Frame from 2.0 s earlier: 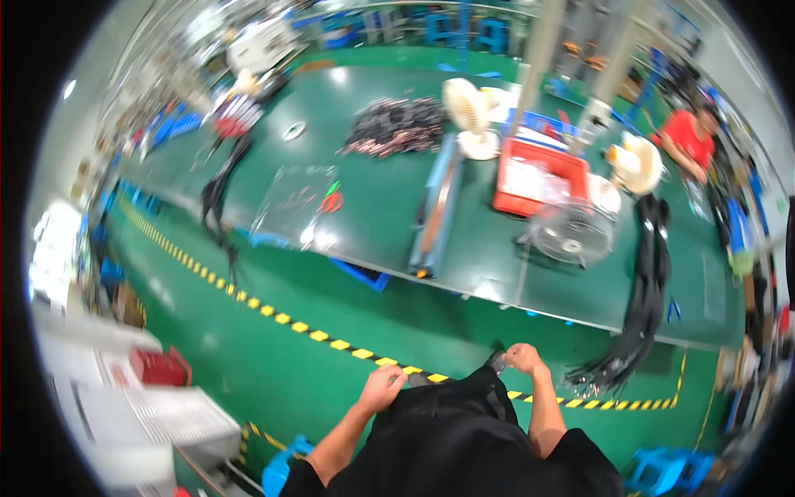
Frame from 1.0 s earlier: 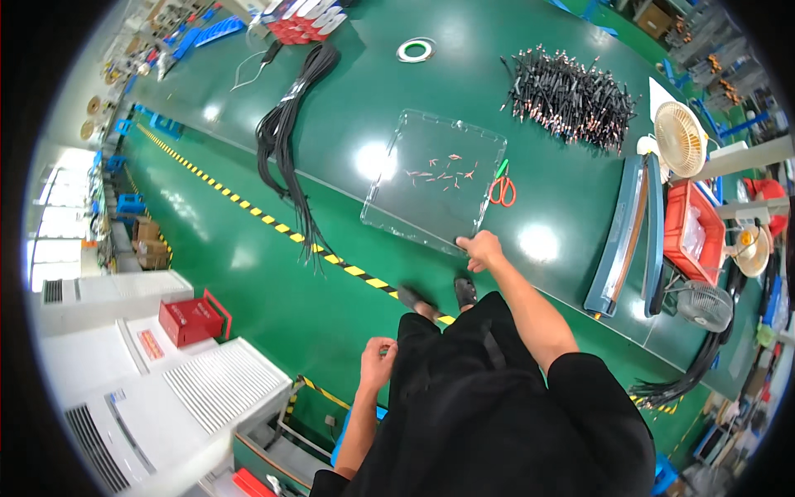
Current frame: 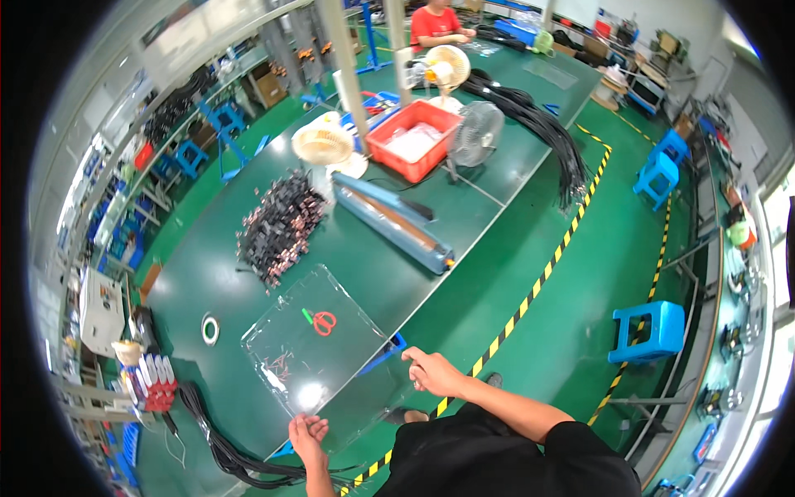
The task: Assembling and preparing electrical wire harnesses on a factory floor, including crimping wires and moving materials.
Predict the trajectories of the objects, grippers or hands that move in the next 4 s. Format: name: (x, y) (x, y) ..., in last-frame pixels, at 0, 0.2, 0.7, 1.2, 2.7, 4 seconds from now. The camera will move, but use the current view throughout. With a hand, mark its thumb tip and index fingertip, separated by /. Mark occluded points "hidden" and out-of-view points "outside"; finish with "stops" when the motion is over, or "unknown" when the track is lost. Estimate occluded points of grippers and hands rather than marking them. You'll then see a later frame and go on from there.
clear plastic tray: (325, 358) (376, 321) (581, 194) (644, 162) (624, 68) (545, 28)
left hand: (298, 417)/(303, 414) (333, 387)/(335, 382) (544, 232)/(535, 227) (609, 172)/(606, 169) (607, 72)/(607, 78) (580, 76)/(580, 77)
right hand: (417, 367)/(406, 361) (491, 338)/(479, 329) (635, 243)/(629, 236) (671, 208)/(668, 207) (643, 84)/(641, 84) (551, 27)/(547, 28)

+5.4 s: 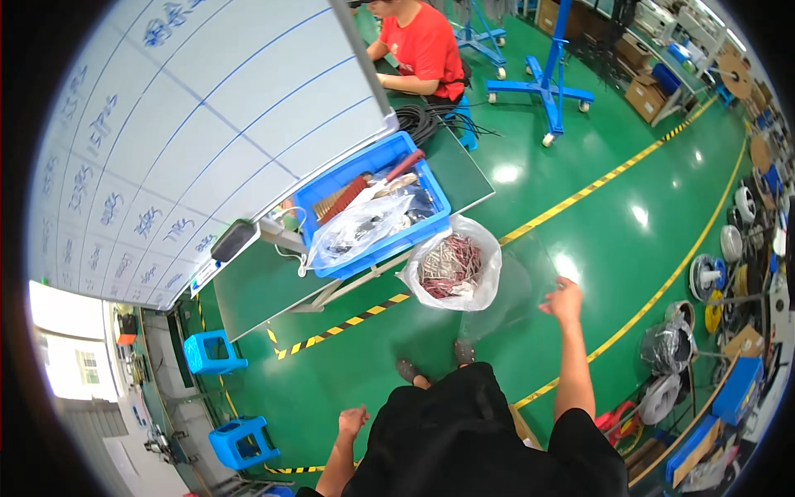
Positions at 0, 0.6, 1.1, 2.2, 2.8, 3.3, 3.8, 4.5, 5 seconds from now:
clear plastic tray: (507, 292) (508, 334) (312, 401) (198, 199) (253, 140) (271, 135) stops
blue-handled wire cutters: (221, 142) (221, 142) (221, 142) (221, 142) (221, 142) (221, 142) (226, 143) (232, 148) (237, 151)
left hand: (364, 408)/(367, 413) (358, 445)/(360, 446) (320, 457)/(323, 457) (184, 318)/(185, 320) (188, 256)/(190, 258) (193, 197)/(193, 199) (215, 151)/(217, 139) (218, 151)/(222, 145) (210, 152)/(213, 146)
right hand: (560, 293)/(559, 280) (526, 391)/(517, 380) (332, 390)/(329, 386) (199, 226)/(204, 219) (242, 163)/(250, 160) (254, 167)/(260, 174) (224, 149)/(232, 147) (226, 147)/(227, 149) (218, 187)/(217, 188)

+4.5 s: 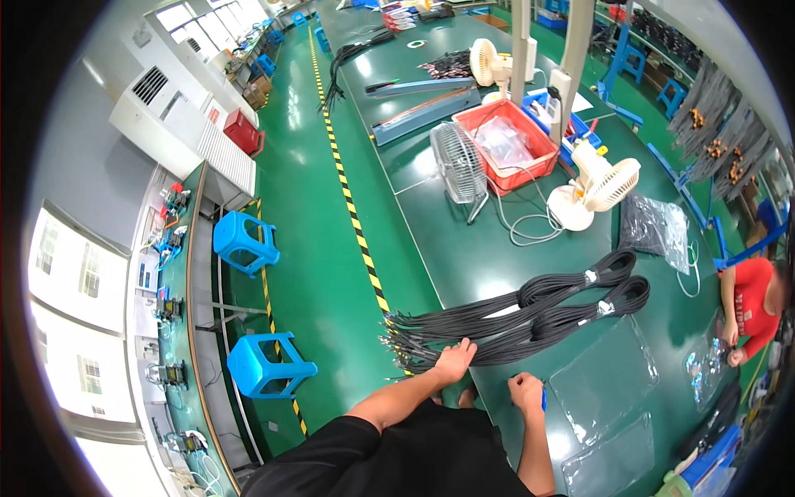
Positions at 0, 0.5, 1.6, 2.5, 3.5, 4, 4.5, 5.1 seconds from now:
left hand: (463, 364)/(471, 350) (440, 362)/(449, 350) outside outside (704, 468)/(701, 469) (705, 448)/(702, 450) (778, 311)/(777, 306) (772, 284)/(769, 288)
right hand: (517, 381)/(516, 384) (488, 443)/(482, 442) outside outside outside unknown

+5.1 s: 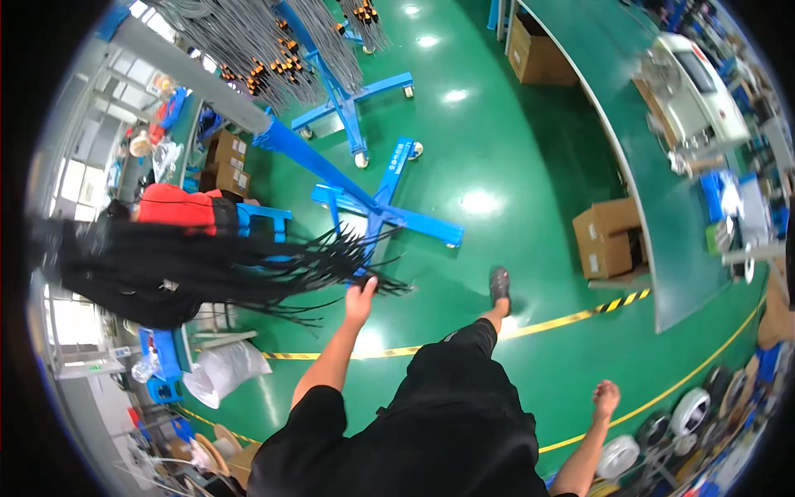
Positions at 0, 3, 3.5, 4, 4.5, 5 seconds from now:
left hand: (377, 275)/(377, 280) (392, 28)/(395, 31) (365, 8)/(366, 12) outside (274, 2)/(271, 2) (246, 12)/(243, 14)
right hand: (603, 383)/(601, 382) (476, 1)/(477, 4) outside outside outside (269, 25)/(273, 22)

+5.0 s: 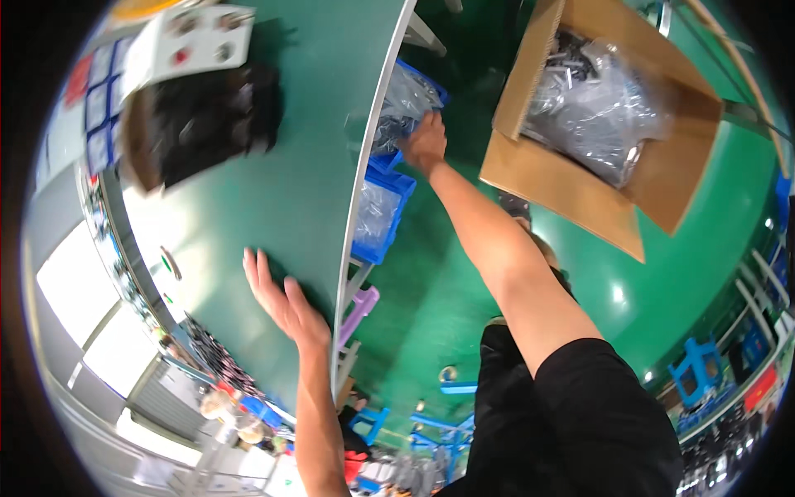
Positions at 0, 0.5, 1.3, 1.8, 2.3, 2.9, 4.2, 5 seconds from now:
clear bag of small metal parts: (397, 118) (388, 93) (384, 95) (390, 93) (413, 241) (275, 413) (179, 309) (179, 309)
white tape roll with green core: (170, 263) (170, 263) (170, 263) (170, 263) (170, 263) (170, 263) (170, 266) (233, 403)
left hand: (288, 276)/(260, 251) (283, 309)/(251, 282) (295, 330)/(280, 292) (289, 304)/(259, 277) (323, 286)/(286, 259) (288, 378)/(308, 357) (336, 383)/(310, 382) (261, 396)/(260, 376)
right hand: (407, 131)/(432, 105) (362, 113)/(365, 111) (384, 131)/(386, 129) (376, 114)/(374, 119) (431, 246)/(439, 267) (228, 466)/(242, 469) (195, 284)/(193, 272) (221, 397)/(229, 389)

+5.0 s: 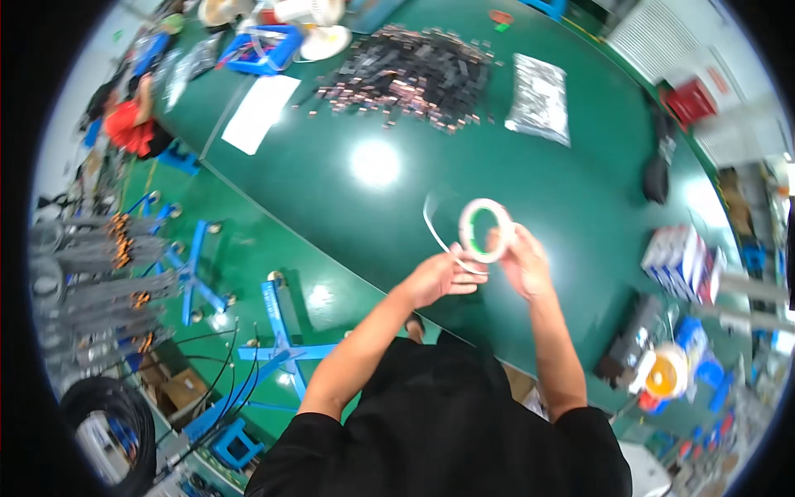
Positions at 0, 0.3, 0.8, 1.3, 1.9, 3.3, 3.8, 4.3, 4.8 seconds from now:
white tape roll with green core: (484, 230) (463, 282) (459, 287) (484, 272) (505, 248) (494, 254) (485, 267) (477, 280) (497, 275)
torn strip of white tape: hidden hidden hidden hidden (499, 220) (527, 226) (529, 233) stops
left hand: (458, 247)/(479, 256) (447, 244)/(460, 247) (454, 270)/(457, 264) (470, 263)/(473, 262) (485, 255)/(490, 250) (480, 259)/(484, 257) (484, 272)/(489, 258) (475, 287)/(484, 272) (476, 279)/(487, 266)
right hand: (511, 236)/(498, 228) (495, 283)/(481, 275) (480, 273)/(478, 262) (492, 265)/(488, 266) (502, 260)/(510, 248) (531, 237)/(535, 234) (493, 269)/(498, 267) (503, 275)/(502, 281) (505, 274)/(504, 280)

